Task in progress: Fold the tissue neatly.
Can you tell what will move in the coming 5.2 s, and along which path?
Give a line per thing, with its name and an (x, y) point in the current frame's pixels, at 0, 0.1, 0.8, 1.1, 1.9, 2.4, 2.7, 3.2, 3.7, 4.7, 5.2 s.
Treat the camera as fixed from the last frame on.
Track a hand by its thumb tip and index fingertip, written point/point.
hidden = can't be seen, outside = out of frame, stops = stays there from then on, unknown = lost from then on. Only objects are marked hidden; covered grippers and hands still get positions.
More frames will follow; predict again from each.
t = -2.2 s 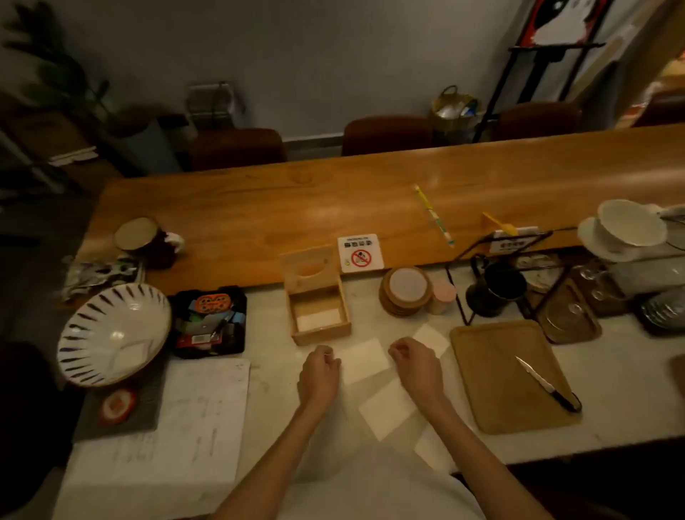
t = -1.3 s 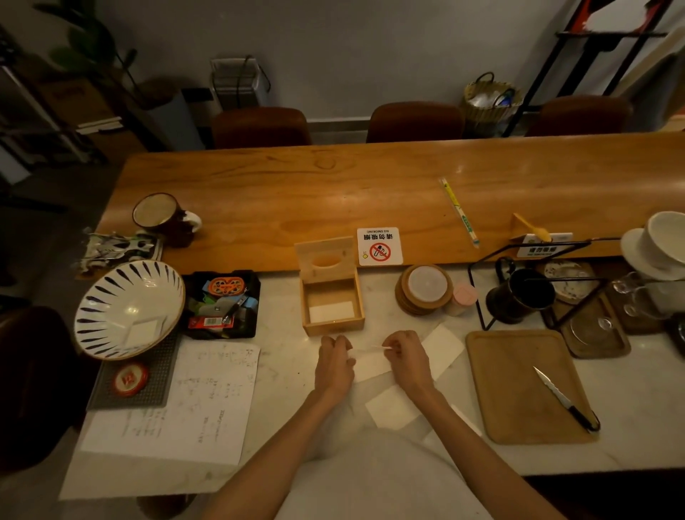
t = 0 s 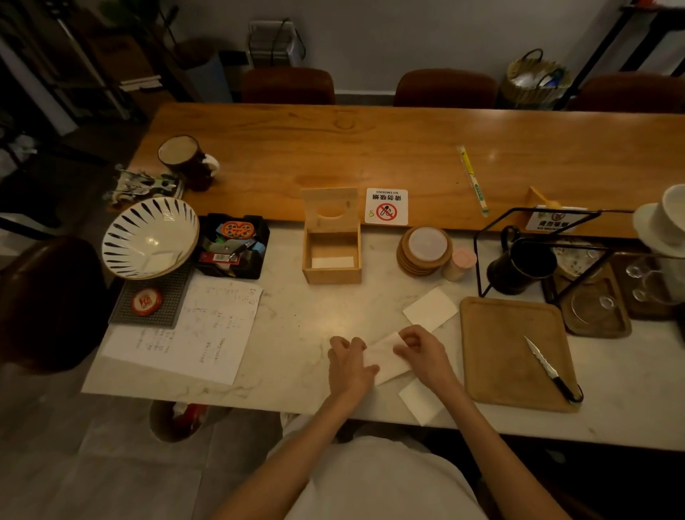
white folded tissue: (386, 357) (400, 360) (426, 390) (425, 378) (427, 307) (399, 315) (394, 325) (396, 316) (394, 316) (397, 318) (392, 322)
left hand: (376, 362)/(364, 348) (383, 362)/(376, 356) (413, 395)/(404, 381) (415, 390)/(405, 367) (416, 311)/(407, 305) (380, 321)/(386, 314) (372, 324)/(381, 317) (371, 317)/(382, 309) (377, 317)/(383, 298) (379, 310)/(380, 304) (379, 316)/(385, 310)
right hand: (396, 348)/(399, 339) (411, 348)/(414, 339) (441, 379)/(441, 362) (440, 374)/(441, 363) (445, 301)/(440, 289) (417, 326)/(413, 313) (410, 333)/(407, 326) (418, 329)/(412, 306) (411, 324)/(415, 297) (419, 318)/(421, 304) (398, 320)/(391, 303)

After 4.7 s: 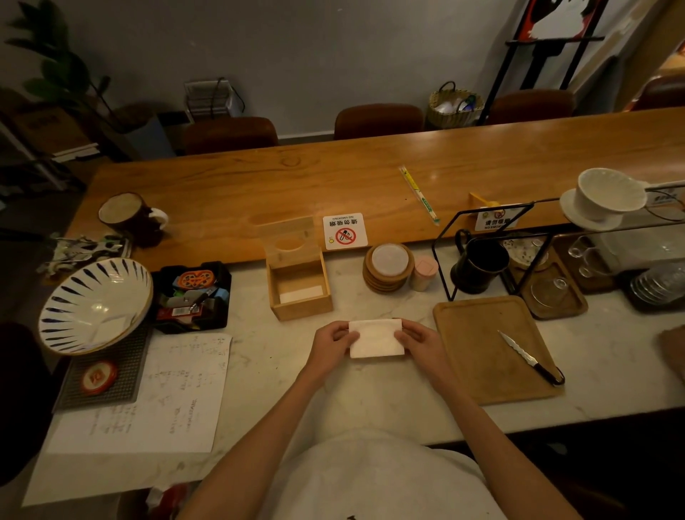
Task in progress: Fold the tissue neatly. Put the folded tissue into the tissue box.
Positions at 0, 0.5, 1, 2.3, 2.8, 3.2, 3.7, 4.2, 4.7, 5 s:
white folded tissue: (376, 338) (372, 343) (331, 280) (289, 297) (289, 297) (290, 297) (291, 297) (303, 293) stops
left hand: (356, 334)/(356, 327) (357, 339)/(362, 332) (270, 296)/(260, 281) (281, 303)/(269, 279) (281, 304)/(269, 280) (281, 304)/(270, 280) (280, 305)/(263, 276) (281, 292)/(284, 286) (281, 292)/(284, 287) (270, 273)/(275, 266)
right hand: (397, 333)/(396, 319) (376, 340)/(367, 324) (336, 277)/(333, 266) (297, 294)/(291, 288) (298, 293)/(288, 285) (300, 293)/(294, 290) (303, 294)/(296, 291) (319, 285)/(317, 282) (320, 287)/(321, 284) (320, 283)/(312, 260)

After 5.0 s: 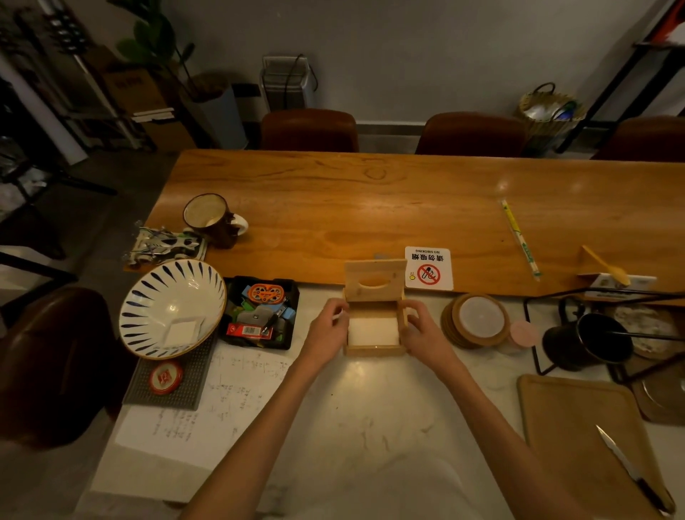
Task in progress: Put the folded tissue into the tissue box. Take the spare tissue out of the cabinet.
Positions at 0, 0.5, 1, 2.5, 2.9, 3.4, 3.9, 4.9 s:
wooden tissue box with lid: (374, 325) (377, 328) (377, 329) (374, 339) stops
white cabinet door with metal handle: hidden hidden hidden (273, 458) (273, 458) (273, 458) (280, 484) outside
left hand: (348, 310)/(353, 301) (358, 329)/(351, 295) (356, 332)/(351, 292) (360, 483)/(344, 438) (357, 516)/(352, 469) (348, 517)/(327, 503) outside (174, 490)/(142, 502)
right hand: (399, 328)/(393, 300) (404, 343)/(410, 300) (406, 342)/(409, 303) (403, 480)/(416, 441) outside/(411, 498) outside/(419, 513) outside/(345, 519) (261, 420)/(261, 422)

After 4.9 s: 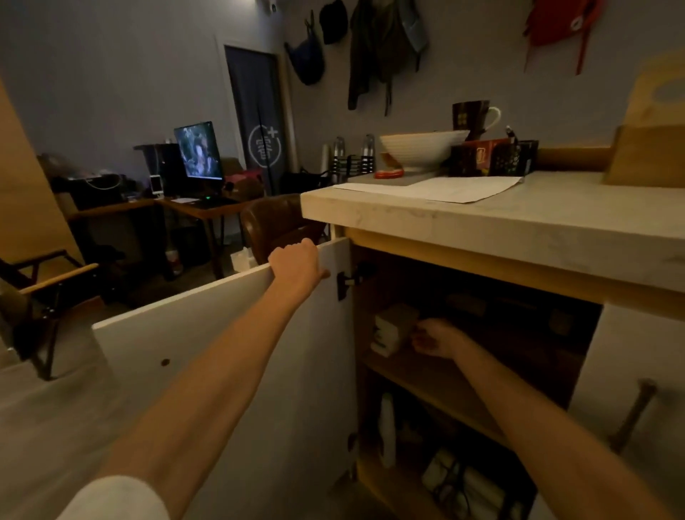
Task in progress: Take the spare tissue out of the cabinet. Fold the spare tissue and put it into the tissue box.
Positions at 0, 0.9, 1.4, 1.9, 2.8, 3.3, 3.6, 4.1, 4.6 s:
thick stack of white tissues: (395, 321) (395, 319) (381, 311) (418, 318) outside outside outside outside outside
white cabinet door with metal handle: (252, 402) (234, 399) (259, 394) (368, 416) (424, 378) (422, 376) (416, 361) stops
left hand: (330, 270)/(306, 256) (331, 267)/(310, 253) (312, 270)/(302, 263) (375, 360)/(382, 386) (530, 348)/(536, 399) (543, 337)/(545, 381) (546, 316)/(539, 360) (580, 156)/(592, 168) outside
right hand: (416, 326)/(413, 331) (395, 324)/(400, 330) (390, 309)/(384, 312) (418, 336)/(431, 301) outside outside outside outside outside

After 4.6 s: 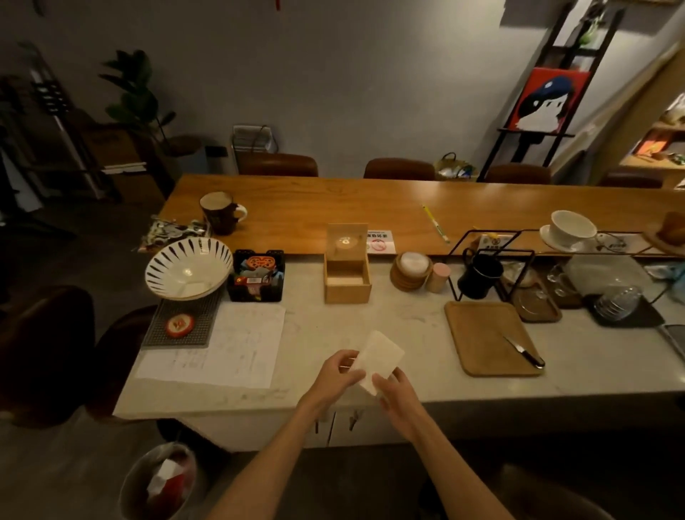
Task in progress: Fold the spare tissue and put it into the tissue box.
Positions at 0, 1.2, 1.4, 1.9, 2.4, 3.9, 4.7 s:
thick stack of white tissues: (377, 361) (362, 334) (361, 333) (361, 332) (362, 333) (366, 324) (346, 269)
left hand: (364, 373)/(361, 356) (357, 345)/(344, 317) (353, 343)/(343, 317) (353, 341)/(351, 318) (348, 334)/(344, 326) (353, 319)/(354, 310) (325, 281)/(324, 271)
right hand: (370, 380)/(379, 364) (371, 338)/(381, 313) (374, 338)/(380, 313) (374, 334)/(373, 319) (379, 327)/(377, 319) (370, 325)/(365, 300) (346, 263)/(334, 256)

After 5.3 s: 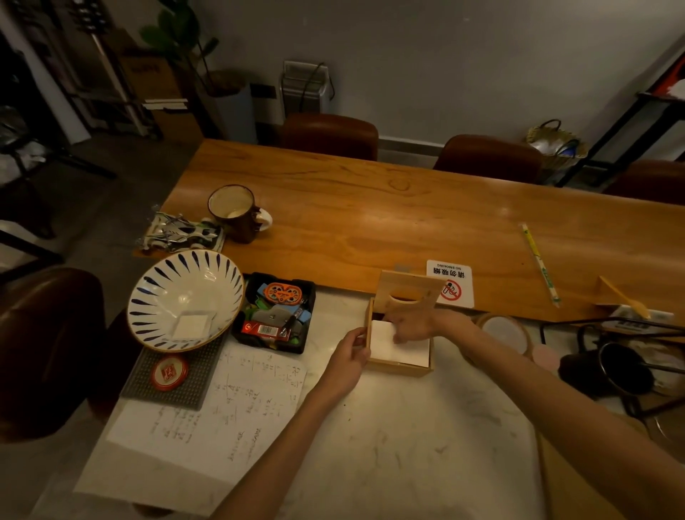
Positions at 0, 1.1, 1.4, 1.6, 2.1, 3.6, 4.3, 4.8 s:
wooden tissue box with lid: (399, 339) (398, 341) (399, 341) (400, 342) (400, 341) (387, 430) (387, 432) (392, 440)
thick stack of white tissues: (397, 345) (390, 346) (389, 346) (387, 346) (396, 345) (386, 439) (386, 442) (391, 451)
left hand: (366, 347)/(368, 327) (366, 348)/(368, 328) (366, 348)/(368, 329) (366, 348)/(368, 329) (377, 340)/(383, 315) (364, 425)/(364, 420) (369, 457)/(368, 415) (344, 412)/(361, 406)
right hand: (394, 336)/(384, 327) (382, 344)/(383, 337) (391, 349)/(381, 335) (386, 347)/(377, 334) (413, 331)/(398, 317) (387, 450)/(407, 429) (402, 462)/(408, 421) (446, 434)/(435, 417)

